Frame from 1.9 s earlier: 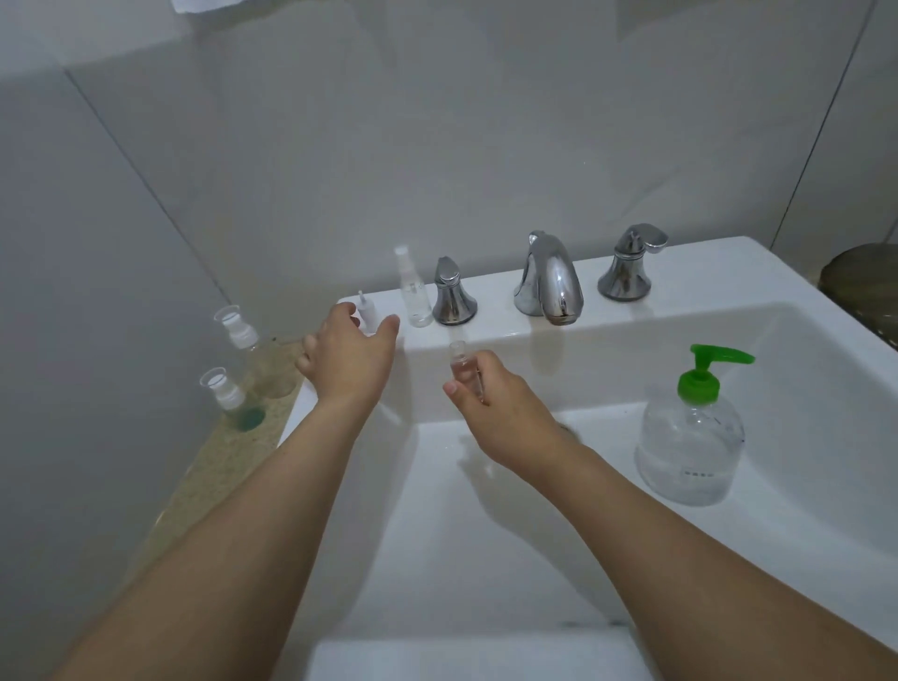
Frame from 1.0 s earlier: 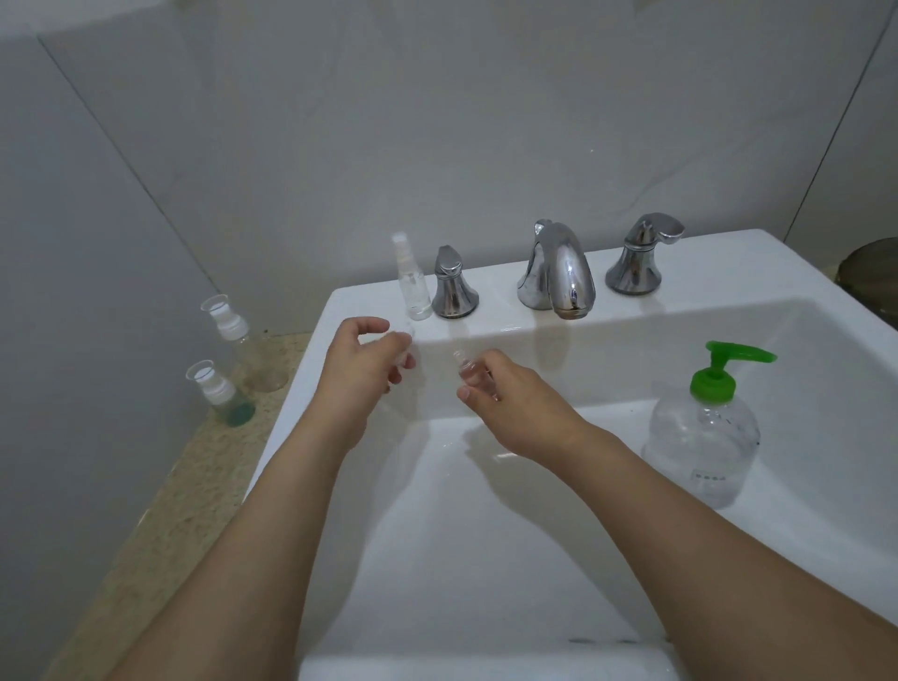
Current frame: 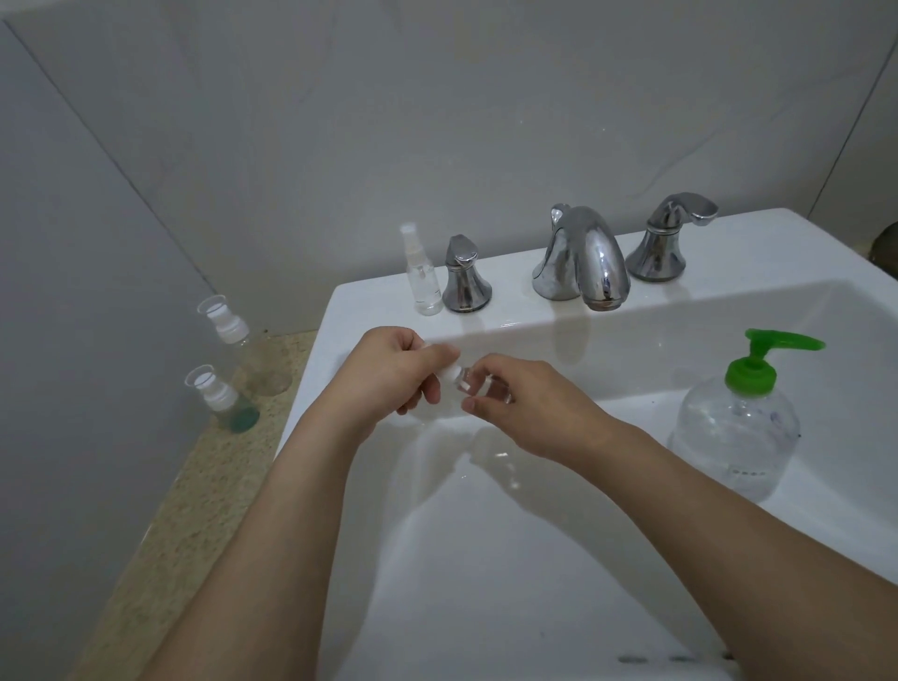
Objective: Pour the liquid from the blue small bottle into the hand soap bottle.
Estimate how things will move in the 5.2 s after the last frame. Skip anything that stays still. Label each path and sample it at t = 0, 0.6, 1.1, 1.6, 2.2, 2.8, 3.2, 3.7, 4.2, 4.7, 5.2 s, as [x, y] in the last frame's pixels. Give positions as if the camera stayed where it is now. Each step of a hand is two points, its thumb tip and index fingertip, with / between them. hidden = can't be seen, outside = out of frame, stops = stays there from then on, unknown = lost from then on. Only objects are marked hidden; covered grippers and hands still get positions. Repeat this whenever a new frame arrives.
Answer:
small clear spray bottle: [480, 385] [476, 383] [477, 382] [479, 385] [476, 382] [472, 373] [456, 349] [462, 328] [384, 306] [389, 289] [393, 292]
small white spray cap: [446, 371] [445, 373] [444, 374] [444, 376] [449, 373] [436, 369] [429, 346] [420, 311] [354, 275] [378, 258] [380, 258]
left hand: [451, 347]/[426, 367] [446, 335]/[428, 372] [437, 355]/[438, 366] [437, 343]/[434, 360] [449, 364]/[447, 357] [433, 342]/[428, 365] [437, 324]/[414, 345] [456, 334]/[451, 327] [383, 293]/[377, 298] [398, 305]/[396, 295] [411, 314]/[403, 301]
right hand: [462, 397]/[468, 391] [459, 394]/[464, 389] [460, 394]/[462, 388] [459, 396]/[461, 390] [460, 393]/[463, 389] [457, 377]/[463, 365] [477, 343]/[468, 356] [482, 328]/[467, 348] [455, 386]/[466, 331] stops

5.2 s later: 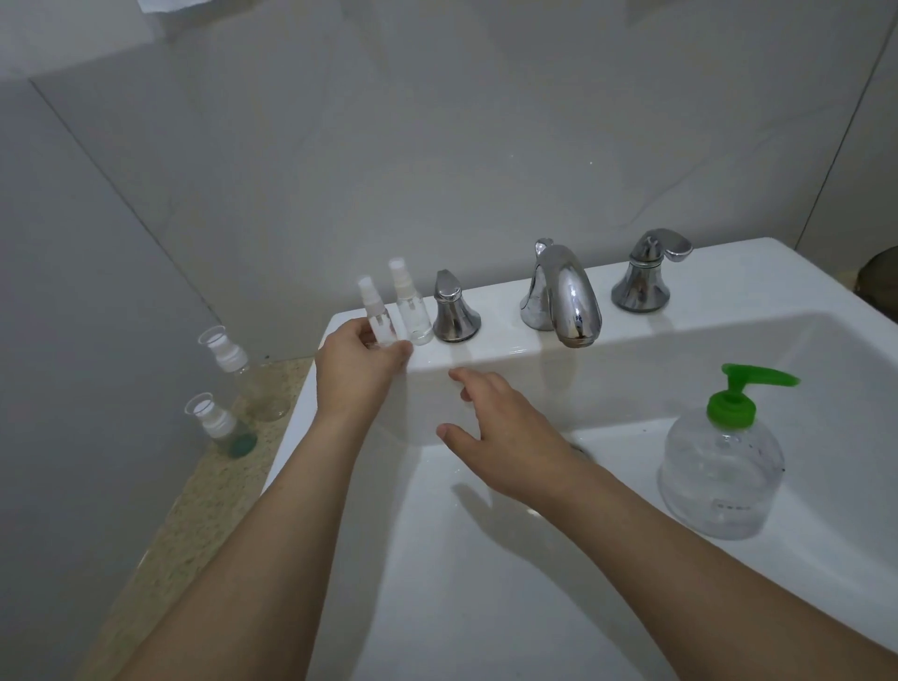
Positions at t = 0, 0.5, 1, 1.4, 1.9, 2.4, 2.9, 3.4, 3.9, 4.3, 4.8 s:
small blue bottle: [236, 440] hidden hidden hidden [428, 420] [433, 420] [441, 419] [446, 417] [445, 408] [374, 414] [290, 429]
white pump cap with clear cover: [212, 416] [212, 416] [198, 405] [215, 363] [399, 395] [401, 403] [408, 415] [409, 412] [387, 365] [249, 348] [241, 438]
left hand: [402, 344]/[394, 331] [281, 383]/[270, 337] [235, 427]/[233, 393] [210, 377]/[233, 349] [395, 395]/[397, 374] [413, 411]/[409, 391] [402, 369]/[406, 419] [425, 416]/[414, 414] [387, 335]/[396, 367] [268, 346]/[270, 365] [236, 436]/[249, 456]
right hand: [438, 418]/[451, 362] [388, 431]/[400, 355] [373, 460]/[371, 374] [377, 449]/[380, 374] [410, 436]/[427, 421] [415, 440]/[439, 416] [425, 441]/[444, 407] [432, 440]/[446, 403] [434, 427]/[456, 394] [358, 434]/[373, 400] [275, 451]/[305, 417]

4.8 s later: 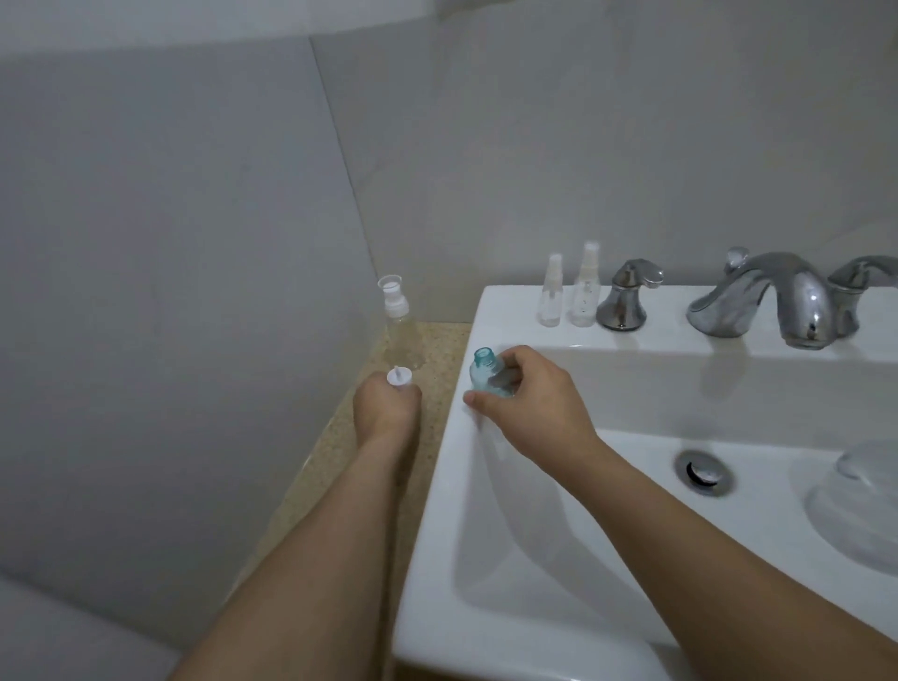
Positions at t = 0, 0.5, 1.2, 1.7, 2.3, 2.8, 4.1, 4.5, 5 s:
small blue bottle: [490, 374] [498, 375] outside outside outside outside outside outside outside
left hand: [398, 377]/[406, 396] [415, 406]/[409, 406] [689, 355]/[636, 389] outside/[824, 413] outside/[862, 451] [863, 413]/[870, 455] [883, 404]/[865, 447] [868, 414]/[853, 448] outside/[847, 428]
right hand: [464, 392]/[491, 368] [472, 392]/[503, 372] [859, 482]/outside outside outside outside outside outside outside

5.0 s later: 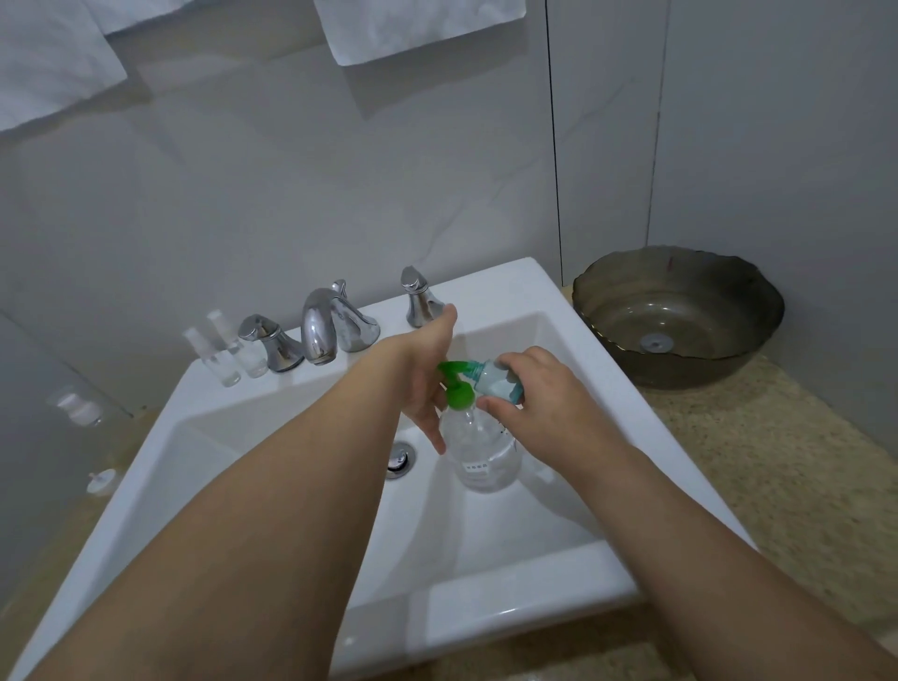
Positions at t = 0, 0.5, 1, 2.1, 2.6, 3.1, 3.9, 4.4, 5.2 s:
left hand: [453, 309]/[458, 390] [452, 374]/[461, 403] [451, 365]/[463, 400] [452, 368]/[464, 399] [491, 334]/[474, 404] [445, 381]/[456, 404] [487, 349]/[475, 404] [452, 370]/[458, 395] [460, 360]/[466, 395]

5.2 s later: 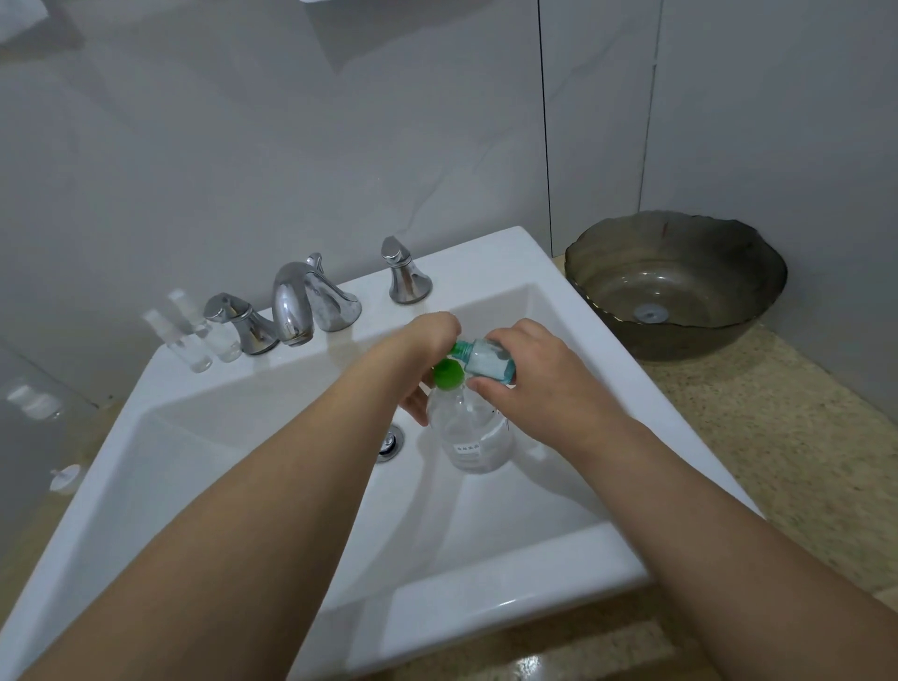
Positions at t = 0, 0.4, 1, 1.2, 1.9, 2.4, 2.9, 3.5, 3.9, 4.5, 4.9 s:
left hand: [448, 339]/[454, 375] [432, 357]/[449, 380] [459, 314]/[457, 372] [434, 360]/[451, 385] [451, 294]/[445, 369] [438, 356]/[454, 380] [476, 306]/[470, 375] [436, 356]/[454, 374] [462, 331]/[459, 373] [438, 362]/[457, 380] [439, 357]/[458, 380]

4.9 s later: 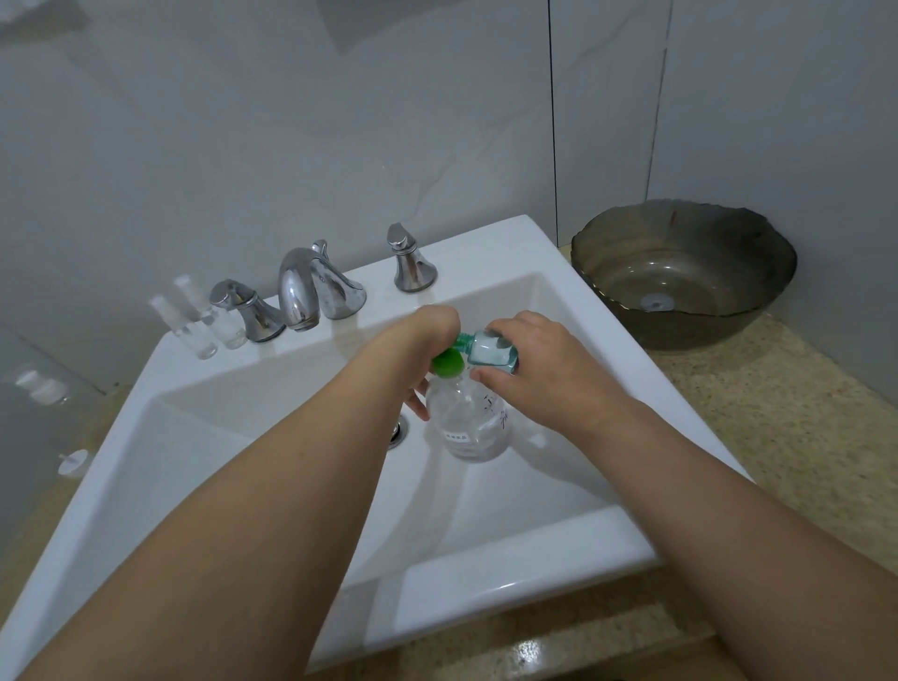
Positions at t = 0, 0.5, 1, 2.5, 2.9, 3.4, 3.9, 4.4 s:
left hand: [444, 344]/[463, 367] [442, 335]/[460, 362] [440, 342]/[460, 362] [466, 300]/[466, 359] [442, 340]/[457, 363] [467, 299]/[465, 362] [441, 340]/[457, 366] [465, 312]/[465, 361]

